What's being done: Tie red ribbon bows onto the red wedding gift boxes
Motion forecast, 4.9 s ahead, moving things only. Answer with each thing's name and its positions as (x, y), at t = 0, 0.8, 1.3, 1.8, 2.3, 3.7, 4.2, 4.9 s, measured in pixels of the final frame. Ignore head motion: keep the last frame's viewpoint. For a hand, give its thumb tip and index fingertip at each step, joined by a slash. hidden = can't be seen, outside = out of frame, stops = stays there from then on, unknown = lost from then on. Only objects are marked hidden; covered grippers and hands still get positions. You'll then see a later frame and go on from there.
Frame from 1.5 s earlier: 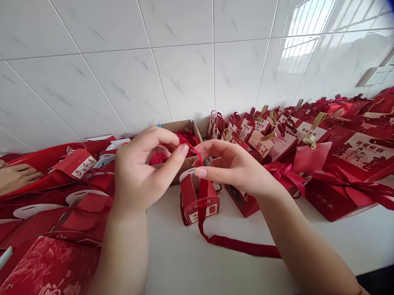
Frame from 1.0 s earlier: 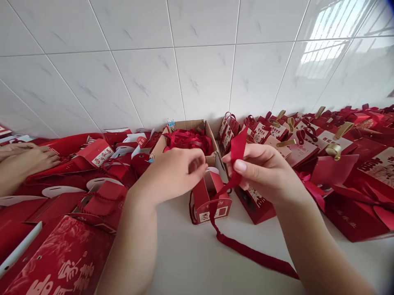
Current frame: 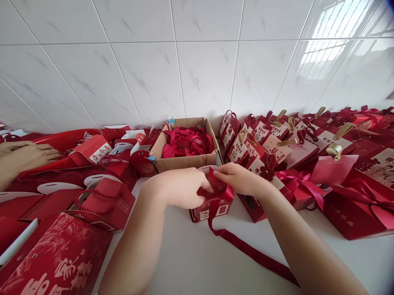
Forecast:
small red gift box with rope handles: (209, 205) (210, 205) (210, 199) (210, 197) (211, 195) (198, 187) (209, 207) (213, 217)
red satin ribbon: (212, 216) (212, 213) (213, 211) (213, 210) (213, 187) (180, 145) (177, 161) (176, 176)
left hand: (200, 198)/(213, 200) (201, 200)/(216, 199) (207, 165)/(200, 175) (205, 163)/(201, 171) (184, 128)/(187, 139) (139, 120)/(147, 120) (120, 110)/(135, 123) (100, 104)/(106, 118)
right hand: (213, 172)/(224, 184) (211, 172)/(218, 183) (209, 167)/(219, 179) (209, 167)/(218, 178) (222, 171)/(234, 184) (214, 196)/(217, 202) (221, 174)/(233, 172) (235, 159)/(233, 163)

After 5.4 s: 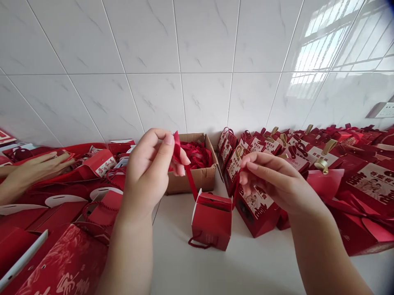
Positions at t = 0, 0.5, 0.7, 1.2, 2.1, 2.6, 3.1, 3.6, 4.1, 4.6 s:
small red gift box with rope handles: (212, 220) (213, 232) (213, 233) (221, 234) (233, 230) (234, 230) (236, 231) (231, 229) (231, 226) (231, 244)
red satin ribbon: (192, 185) (196, 191) (201, 198) (214, 199) (237, 168) (253, 169) (250, 168) (256, 168) (254, 171) (250, 179)
left hand: (176, 136)/(178, 147) (187, 152)/(190, 150) (204, 166)/(208, 156) (218, 175)/(218, 152) (223, 211)/(225, 209) unknown
right hand: (248, 164)/(243, 166) (252, 167)/(246, 175) (247, 169)/(242, 178) (232, 175)/(224, 184) (240, 158)/(233, 165) (255, 154)/(247, 161) (254, 154)/(246, 159) (261, 153)/(255, 160) (259, 152)/(256, 161) (253, 155)/(247, 167)

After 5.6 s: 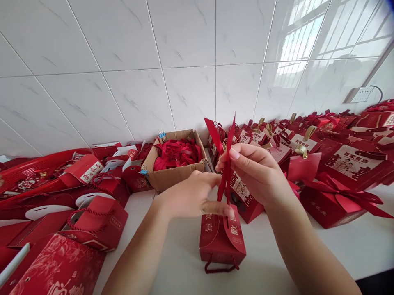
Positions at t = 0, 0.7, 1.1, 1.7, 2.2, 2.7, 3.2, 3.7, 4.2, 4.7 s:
small red gift box with rope handles: (222, 235) (212, 241) (215, 240) (210, 235) (212, 234) (212, 235) (213, 237) (217, 237) stops
red satin ribbon: (225, 174) (219, 174) (208, 165) (204, 182) (201, 180) (202, 180) (203, 179) (202, 178) (201, 179) (210, 181)
left hand: (241, 217)/(228, 197) (215, 158)/(222, 167) (207, 143)/(210, 147) (209, 150)/(204, 150) (204, 146)/(201, 146) (204, 145)/(201, 152) (204, 147)/(201, 152) (199, 147)/(196, 151) (196, 147)/(193, 151) (215, 154)/(211, 153)
right hand: (230, 151)/(222, 164) (225, 160)/(218, 172) (228, 157)/(225, 168) (237, 152)/(241, 150) (243, 144)/(248, 151) (249, 143)/(253, 152) (250, 142)/(254, 152) (251, 141)/(256, 152) (252, 142)/(256, 152) (245, 143)/(248, 150)

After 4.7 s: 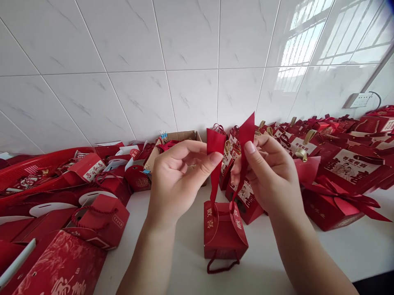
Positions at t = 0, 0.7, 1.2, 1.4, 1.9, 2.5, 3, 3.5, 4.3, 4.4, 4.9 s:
red satin ribbon: (215, 180) (221, 160) (224, 179) (224, 185) (224, 181) (219, 168) (218, 178) (219, 194) (222, 209) (222, 210) (222, 218)
left hand: (221, 155)/(217, 154) (234, 164)/(215, 159) (224, 174)/(225, 177) (220, 182)/(218, 190) (226, 187)/(216, 198) (213, 187)/(213, 173) (190, 192)/(189, 178) (177, 195)/(175, 191) (159, 241)/(156, 217) (156, 247)/(156, 222) (154, 262)/(151, 241)
right hand: (249, 145)/(251, 152) (236, 165)/(227, 175) (239, 168)/(238, 187) (235, 187)/(247, 206) (233, 185)/(247, 199) (236, 172)/(230, 176) (243, 171)/(271, 184) (257, 187)/(280, 203) (284, 215)/(294, 232) (287, 220)/(293, 234) (292, 234)/(295, 249)

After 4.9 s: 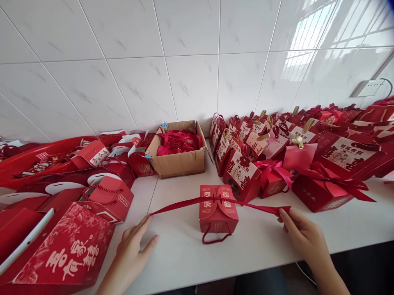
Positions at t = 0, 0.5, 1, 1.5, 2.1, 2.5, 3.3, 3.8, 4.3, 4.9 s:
small red gift box with rope handles: (218, 210) (218, 216) (218, 216) (218, 216) (198, 204) (201, 202) (204, 200) (205, 200) (205, 201) (202, 198)
red satin ribbon: (217, 199) (217, 201) (214, 208) (215, 197) (200, 192) (204, 193) (207, 192) (208, 192) (209, 193) (203, 192)
left hand: (156, 234)/(153, 218) (147, 193)/(126, 161) (195, 167)/(202, 123) (206, 209)/(202, 192) (193, 197)/(187, 182) (209, 195)/(212, 190) (207, 196)/(213, 189) (208, 198)/(214, 189) (207, 198)/(214, 189) (191, 177)/(192, 177)
right hand: (279, 212)/(282, 225) (289, 165)/(291, 173) (225, 135)/(224, 144) (238, 207)/(236, 184) (207, 205)/(212, 195) (209, 193)/(220, 200) (215, 194)/(227, 202) (218, 196)/(230, 203) (221, 196)/(232, 201) (216, 187)/(225, 197)

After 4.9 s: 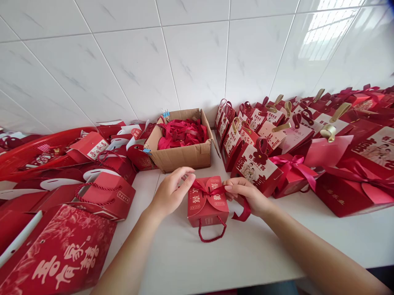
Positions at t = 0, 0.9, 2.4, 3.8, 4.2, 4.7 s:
red satin ribbon: (209, 193) (208, 189) (192, 193) (196, 149) stops
left hand: (195, 176)/(196, 174) (186, 174)/(174, 187) (168, 136)/(157, 108) (196, 104)/(192, 96) (194, 103)/(187, 102) (195, 105)/(189, 102)
right hand: (225, 187)/(236, 199) (233, 191)/(245, 195) (214, 127)/(225, 142) (197, 124)/(196, 137) (192, 129)/(197, 144) (198, 125)/(198, 136)

